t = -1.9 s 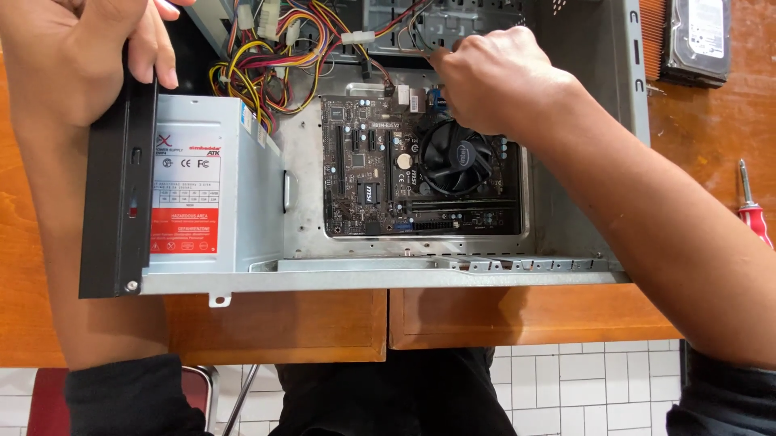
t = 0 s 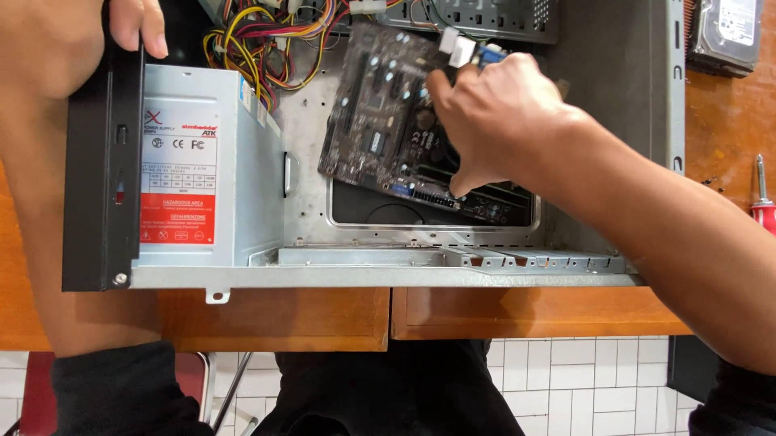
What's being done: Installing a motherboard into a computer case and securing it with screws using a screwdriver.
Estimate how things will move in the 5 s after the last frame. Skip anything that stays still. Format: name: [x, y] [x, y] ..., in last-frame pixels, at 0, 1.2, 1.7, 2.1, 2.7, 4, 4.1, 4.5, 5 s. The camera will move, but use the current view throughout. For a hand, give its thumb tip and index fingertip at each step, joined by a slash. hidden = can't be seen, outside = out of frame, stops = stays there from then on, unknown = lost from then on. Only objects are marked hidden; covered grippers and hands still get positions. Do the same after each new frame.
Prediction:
MSI motherboard with CPU fan: [424, 127] [400, 114] [372, 91] [355, 73] [308, 25] [299, 61] [298, 61] [328, 51] [377, 70]
right hand: [454, 201]/[460, 100] [461, 206]/[453, 87] [453, 168]/[441, 41] unknown

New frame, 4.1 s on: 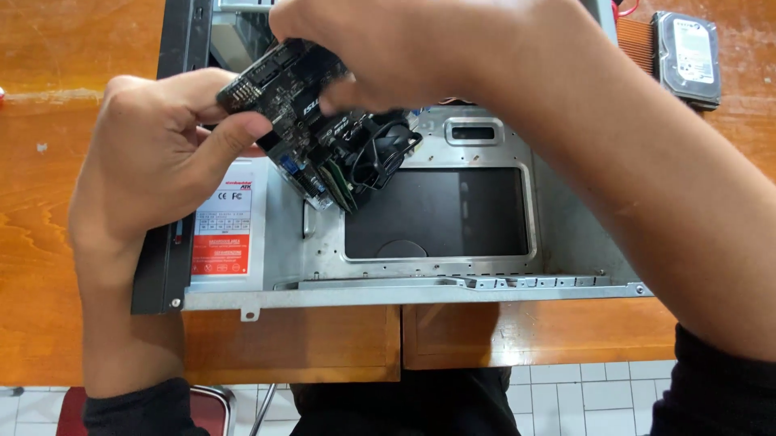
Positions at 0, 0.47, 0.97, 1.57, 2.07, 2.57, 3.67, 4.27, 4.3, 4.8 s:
MSI motherboard with CPU fan: [323, 125] [345, 116] [383, 127] [420, 138] [416, 148] [422, 162] [407, 187] stops
left hand: [268, 119]/[255, 128] [262, 115]/[277, 64] [253, 85]/[248, 22] [267, 97]/[274, 59] [280, 119]/[293, 81] [289, 135]/[301, 98] [292, 145]/[302, 106] stops
right hand: [333, 97]/[310, 42] [361, 93]/[335, 48] unknown

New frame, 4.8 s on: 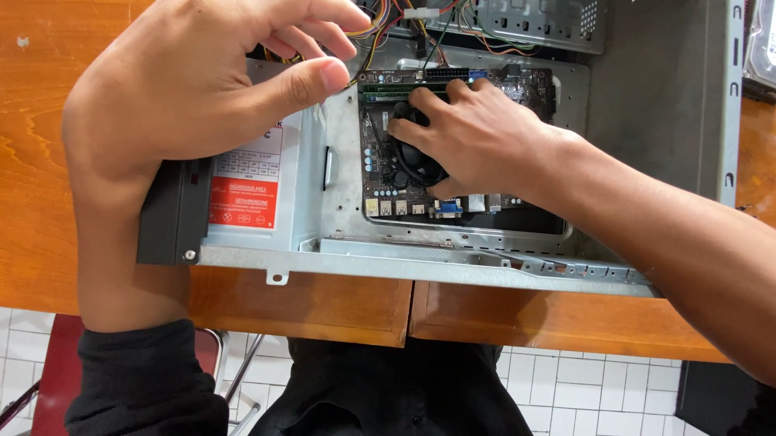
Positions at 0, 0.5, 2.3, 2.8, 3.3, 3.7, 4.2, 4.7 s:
MSI motherboard with CPU fan: [451, 148] [441, 145] [424, 171] stops
left hand: [344, 75]/[361, 30] [342, 75]/[359, 28] [335, 65]/[280, 80] [335, 62]/[252, 85] [334, 65]/[246, 90] [334, 64]/[227, 91] [333, 64]/[223, 95] [335, 65]/[264, 101]
right hand: [436, 198]/[399, 121] [421, 193]/[384, 107] [408, 221]/[374, 132] [407, 222]/[380, 130] [404, 224]/[376, 131] [403, 216]/[374, 123] [405, 222]/[371, 127] [410, 219]/[377, 125]

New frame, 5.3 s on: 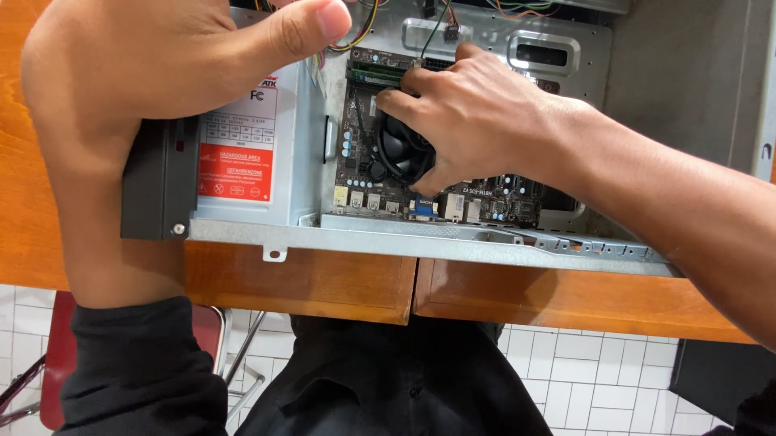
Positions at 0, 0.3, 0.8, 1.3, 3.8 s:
left hand: [336, 11]/[257, 53] [336, 10]/[280, 50] [331, 7]/[237, 50] [335, 9]/[239, 53] unknown
right hand: [419, 195]/[390, 93] [421, 201]/[391, 103] [416, 196]/[403, 107] [412, 203]/[383, 97] [401, 49]/[442, 62]

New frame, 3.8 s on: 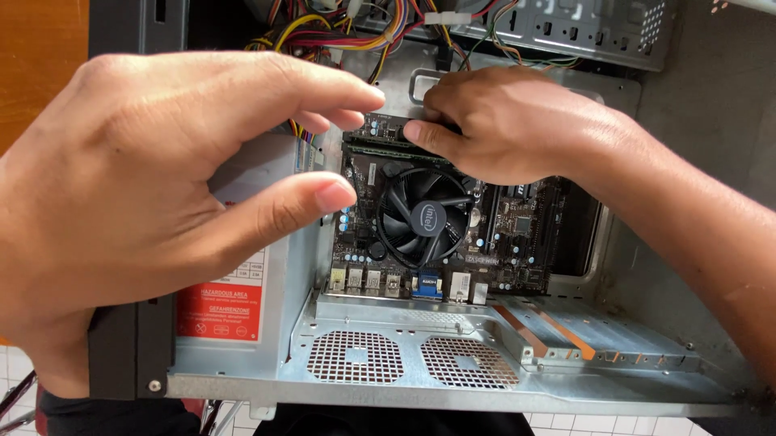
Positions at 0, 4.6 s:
right hand: [406, 131]/[450, 136] [695, 238]/[715, 205]

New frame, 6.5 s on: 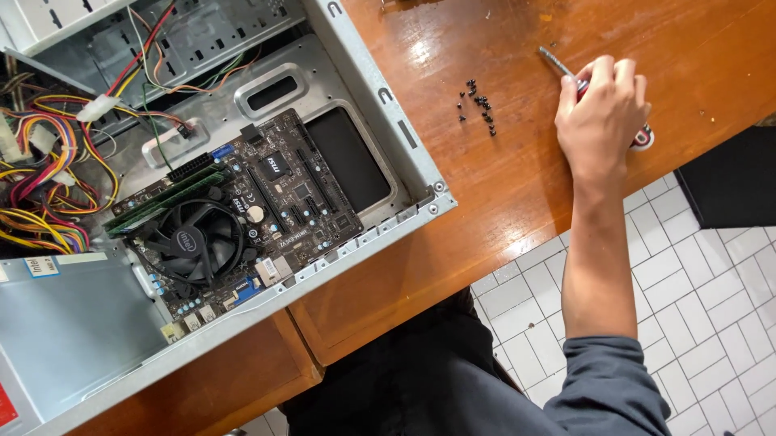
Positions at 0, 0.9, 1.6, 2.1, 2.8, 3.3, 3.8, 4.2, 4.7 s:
red-handled screwdriver: [592, 94] [516, 103] [294, 93] outside outside outside outside outside outside
right hand: [566, 77]/[585, 83] [485, 113]/[493, 111] unknown

